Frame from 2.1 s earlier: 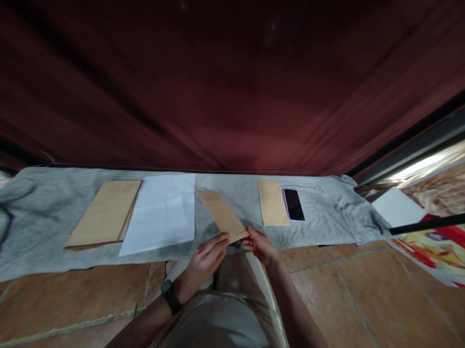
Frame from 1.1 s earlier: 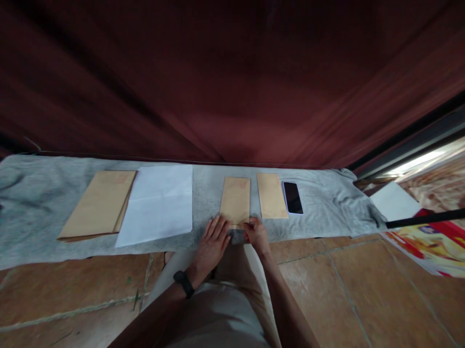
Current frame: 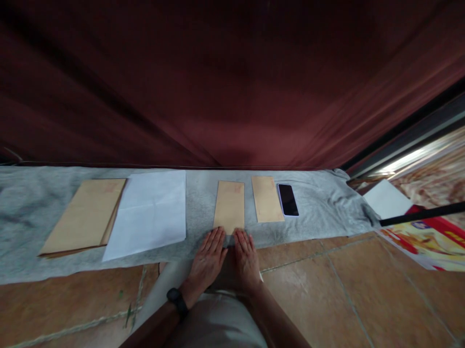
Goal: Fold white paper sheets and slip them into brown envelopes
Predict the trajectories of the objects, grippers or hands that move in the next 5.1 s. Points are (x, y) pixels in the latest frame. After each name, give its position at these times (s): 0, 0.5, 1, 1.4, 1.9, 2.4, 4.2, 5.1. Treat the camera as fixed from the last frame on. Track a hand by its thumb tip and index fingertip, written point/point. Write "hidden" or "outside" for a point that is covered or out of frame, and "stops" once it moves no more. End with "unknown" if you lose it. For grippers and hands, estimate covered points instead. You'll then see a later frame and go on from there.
left hand: (224, 250)/(228, 232) (228, 245)/(232, 230) (245, 212)/(242, 197) (247, 206)/(245, 194) (230, 253)/(231, 232) (224, 250)/(224, 233) (219, 230)/(215, 220) (225, 226)/(224, 225)
right hand: (236, 252)/(232, 234) (234, 253)/(229, 236) (236, 253)/(229, 234) (236, 253)/(230, 234) (236, 251)/(231, 234) (237, 252)/(230, 236) (226, 253)/(223, 234) (239, 235)/(232, 225)

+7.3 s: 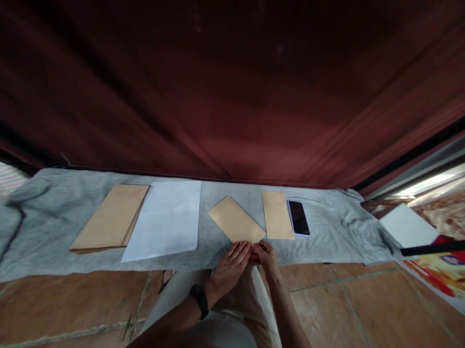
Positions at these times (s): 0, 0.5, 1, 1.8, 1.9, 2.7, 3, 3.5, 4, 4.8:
brown envelope: (236, 221) (238, 222) (235, 222) (235, 222) (236, 223) (232, 218) (240, 216) (235, 224) (238, 231) (237, 230)
left hand: (240, 263)/(252, 251) (243, 262)/(251, 255) (235, 259)/(244, 253) (233, 268)/(242, 259) (234, 264)/(241, 256) (242, 254)/(248, 246) (235, 257)/(241, 256) (253, 248)/(253, 232) (243, 222)/(242, 208) (245, 230)/(249, 218)
right hand: (252, 242)/(254, 245) (253, 244)/(256, 248) (255, 243)/(253, 251) (254, 255)/(255, 240) (257, 250)/(261, 236) (249, 243)/(247, 243) (259, 248)/(252, 233) (251, 261)/(244, 248) (250, 257)/(244, 247) (249, 256)/(246, 245)

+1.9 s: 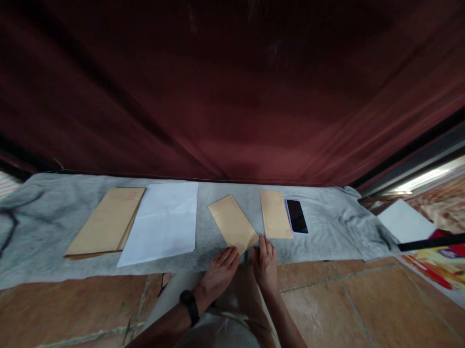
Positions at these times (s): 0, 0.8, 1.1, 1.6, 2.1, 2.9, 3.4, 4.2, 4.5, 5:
left hand: (232, 265)/(240, 256) (240, 255)/(246, 247) (233, 258)/(239, 257) (251, 249)/(251, 232) (241, 222)/(239, 209) (243, 231)/(247, 219) (229, 227)/(231, 214) (236, 268)/(246, 259) (226, 267)/(237, 259) (217, 263)/(233, 256)
right hand: (255, 250)/(259, 236) (246, 243)/(244, 244) (257, 248)/(249, 234) (250, 262)/(242, 249) (248, 258)/(242, 248) (247, 257)/(244, 246) (247, 257)/(244, 246) (254, 244)/(256, 238) (253, 244)/(255, 240) (249, 239)/(253, 240)

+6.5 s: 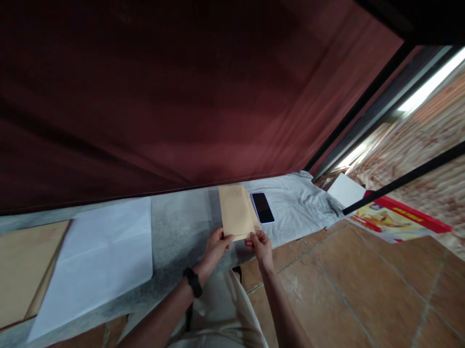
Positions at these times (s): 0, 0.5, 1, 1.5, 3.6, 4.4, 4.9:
brown envelope: (236, 212) (240, 210) (235, 206) (220, 208) (241, 211) stops
left hand: (236, 237)/(231, 237) (239, 232)/(235, 233) (240, 228)/(235, 229) (220, 229)/(212, 226) (234, 228)/(234, 230) (234, 227)/(235, 228) (231, 232)/(231, 227)
right hand: (251, 231)/(251, 235) (255, 227)/(258, 227) (256, 232)/(253, 228) (242, 228)/(241, 238) (253, 229)/(252, 235) stops

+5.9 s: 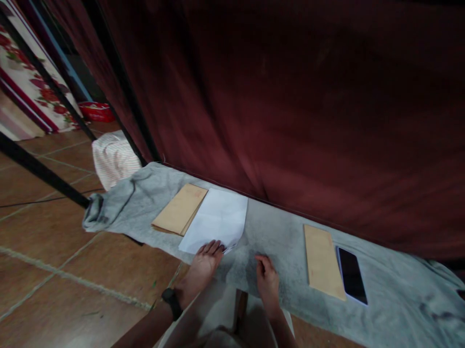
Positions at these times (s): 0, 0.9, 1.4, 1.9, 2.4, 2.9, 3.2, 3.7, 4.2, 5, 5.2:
white paper sheet: (217, 220) (219, 222) (219, 222) (273, 251) (273, 250) (270, 248) (269, 249) (267, 250) (267, 246) (273, 245) (272, 247)
left hand: (219, 256)/(225, 250) (216, 250)/(219, 253) (218, 252)/(226, 248) (279, 301)/(284, 301) (263, 290)/(274, 284) (270, 262)/(272, 246) (261, 235)/(261, 225) (255, 226)/(248, 217) (260, 219)/(257, 220) (268, 277)/(269, 260) (268, 278)/(270, 259)
right hand: (261, 264)/(254, 260) (253, 243)/(249, 239) (246, 232)/(240, 232) (300, 276)/(295, 273) (294, 271)/(294, 256) (278, 259)/(278, 246) (278, 257)/(280, 243) (279, 258)/(282, 245) (281, 254)/(284, 241) (265, 253)/(260, 241) (259, 244)/(255, 232)

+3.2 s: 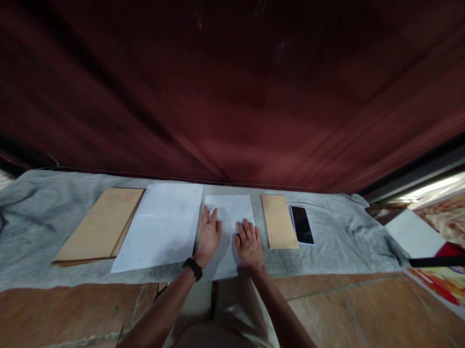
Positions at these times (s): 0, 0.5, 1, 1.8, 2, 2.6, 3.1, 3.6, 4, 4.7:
left hand: (217, 223)/(216, 212) (210, 215)/(202, 208) (215, 206)/(213, 208) (230, 261)/(229, 245) (230, 261)/(230, 242) (231, 261)/(230, 240) (229, 237)/(222, 220) (226, 273)/(230, 252) (209, 264)/(224, 256) (202, 257)/(210, 255)
right hand: (238, 238)/(238, 224) (239, 238)/(241, 224) (240, 234)/(241, 220) (223, 240)/(217, 229) (217, 232)/(210, 222) (225, 223)/(222, 211) (240, 231)/(242, 217) (241, 242)/(239, 229) (248, 273)/(241, 262) (258, 257)/(252, 253)

